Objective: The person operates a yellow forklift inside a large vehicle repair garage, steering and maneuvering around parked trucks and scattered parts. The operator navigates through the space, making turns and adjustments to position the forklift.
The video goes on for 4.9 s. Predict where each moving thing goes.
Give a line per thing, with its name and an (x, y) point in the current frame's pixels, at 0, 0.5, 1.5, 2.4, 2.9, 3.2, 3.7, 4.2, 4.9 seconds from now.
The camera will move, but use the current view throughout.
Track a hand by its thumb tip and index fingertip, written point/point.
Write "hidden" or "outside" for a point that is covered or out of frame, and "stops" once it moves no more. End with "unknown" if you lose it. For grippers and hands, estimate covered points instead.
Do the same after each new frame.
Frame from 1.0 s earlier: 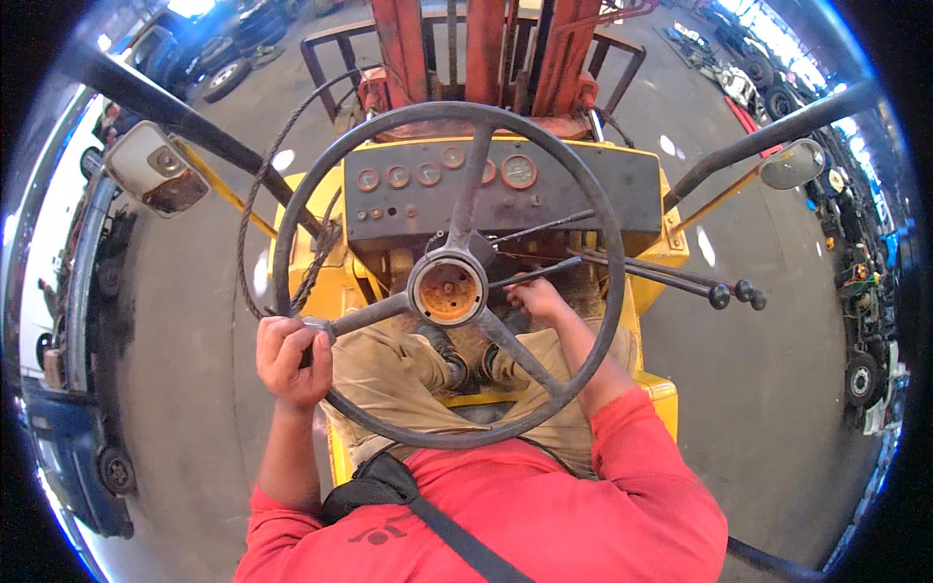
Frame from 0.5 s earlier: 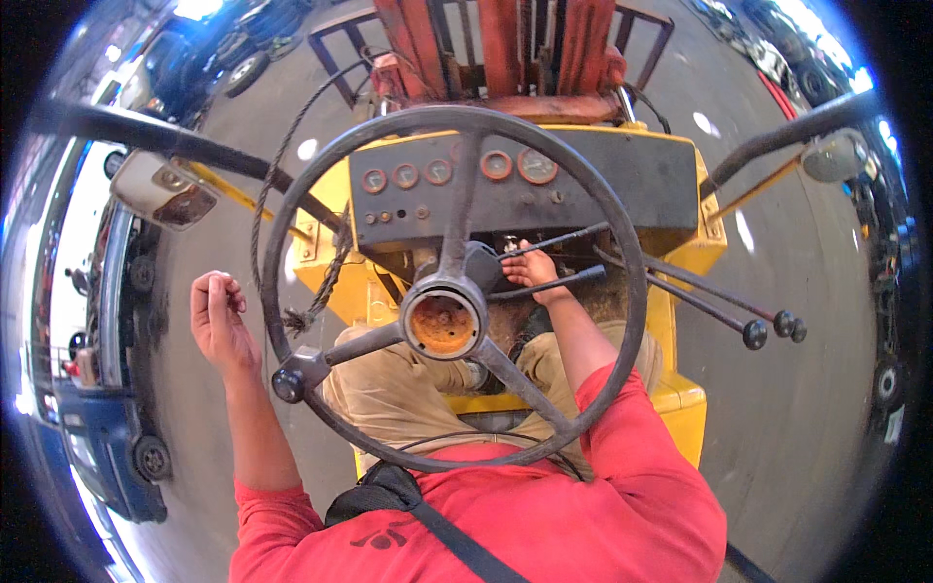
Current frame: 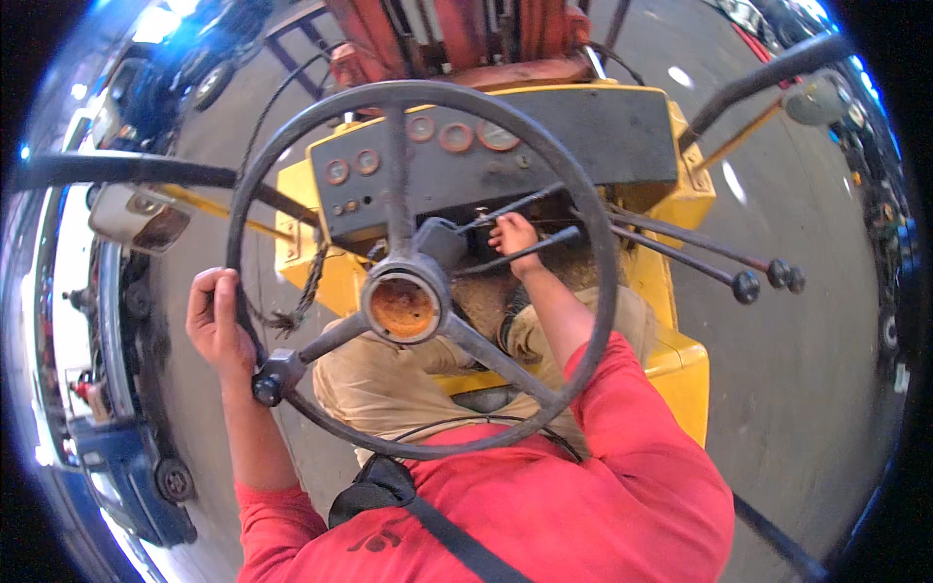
black steering wheel: (407, 296) (364, 288) (282, 310) (256, 343) (306, 329) (334, 256) (343, 285) (366, 260) (387, 261)
left hand: (223, 280)/(225, 277) (217, 287)/(224, 285) (209, 349)/(220, 372) (197, 376)/(229, 409) (210, 361)/(233, 384) (216, 258)/(236, 283) (228, 309)/(249, 331) (240, 285)/(261, 307) (266, 307)/(278, 334)
right hand: (498, 215)/(492, 220) (536, 292)/(533, 278) (616, 307)/(618, 309) (618, 305)/(617, 309) (631, 291)/(623, 303) (630, 288)/(643, 294) (626, 290)/(642, 294) (631, 289)/(643, 295) (620, 269)/(616, 255)

